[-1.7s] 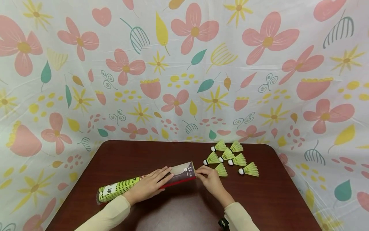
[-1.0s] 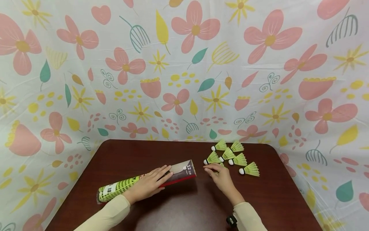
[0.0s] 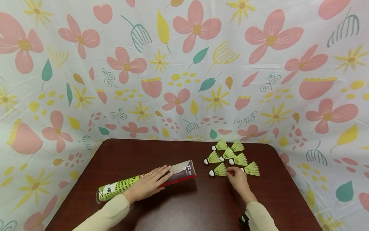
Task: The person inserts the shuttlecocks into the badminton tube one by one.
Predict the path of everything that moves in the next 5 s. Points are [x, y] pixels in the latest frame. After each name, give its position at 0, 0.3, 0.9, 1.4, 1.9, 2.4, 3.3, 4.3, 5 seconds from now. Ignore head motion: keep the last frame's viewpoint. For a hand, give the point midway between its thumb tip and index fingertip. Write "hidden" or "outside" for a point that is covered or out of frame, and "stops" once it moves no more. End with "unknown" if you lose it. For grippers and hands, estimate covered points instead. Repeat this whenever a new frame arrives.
yellow shuttlecock: [219, 171] [218, 172] [217, 172] [216, 169] [213, 165] [208, 162] [198, 166] [197, 169] hidden
right hand: [232, 171] [231, 173] [230, 172] [229, 169] [226, 166] [221, 165] [208, 168] [204, 171] [201, 173]

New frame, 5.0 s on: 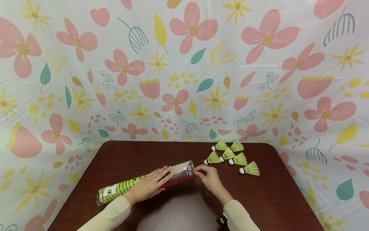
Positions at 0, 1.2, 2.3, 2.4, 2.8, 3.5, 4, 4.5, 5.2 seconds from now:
yellow shuttlecock: [250, 169] [250, 169] [247, 168] [247, 168] [246, 169] [241, 165] [230, 163] [217, 162] [201, 161]
right hand: [201, 173] [250, 153] [261, 167] [262, 168] [261, 169] [255, 167] [242, 164] [229, 162] [215, 163]

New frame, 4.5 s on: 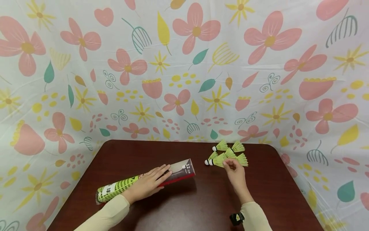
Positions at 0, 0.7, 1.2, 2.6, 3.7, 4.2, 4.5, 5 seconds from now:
yellow shuttlecock: [219, 161] [203, 162] [198, 164] [194, 168] hidden hidden hidden hidden
right hand: [230, 162] [216, 163] [209, 165] [201, 171] [213, 164] [223, 157] [225, 157] [223, 161]

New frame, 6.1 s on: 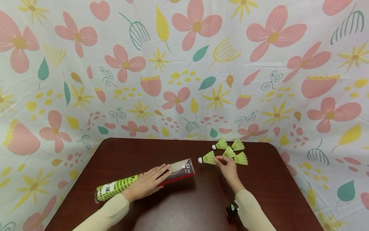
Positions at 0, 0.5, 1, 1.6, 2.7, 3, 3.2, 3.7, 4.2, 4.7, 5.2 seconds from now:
yellow shuttlecock: [208, 158] [202, 159] [197, 161] [194, 162] [194, 165] hidden hidden hidden hidden hidden hidden
right hand: [220, 159] [216, 160] [209, 162] [204, 164] [201, 168] [200, 168] [201, 169] [210, 166] [224, 163] [239, 158] [250, 157]

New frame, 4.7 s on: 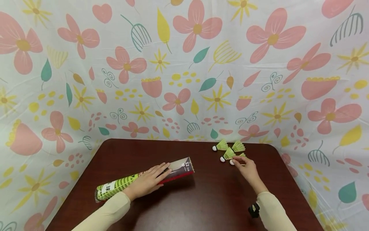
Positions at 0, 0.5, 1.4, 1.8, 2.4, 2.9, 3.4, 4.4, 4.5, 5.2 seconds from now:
yellow shuttlecock: [238, 159] [238, 159] [239, 160] [240, 160] [238, 162] [238, 165] [230, 162] [198, 163] [198, 164] [196, 165]
right hand: [239, 159] [251, 158] [248, 161] [252, 161] [251, 165] [251, 167] [241, 165] [210, 166] [209, 167] [205, 168]

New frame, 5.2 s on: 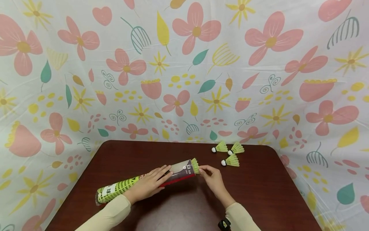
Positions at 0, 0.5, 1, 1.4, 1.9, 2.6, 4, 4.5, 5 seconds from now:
yellow shuttlecock: [231, 161] [231, 161] [231, 161] [231, 161] [231, 161] [231, 161] [230, 165] [225, 164] [218, 163]
right hand: [204, 169] [201, 171] [200, 172] [200, 172] [209, 169] [241, 158] [240, 167] [235, 165] [227, 165]

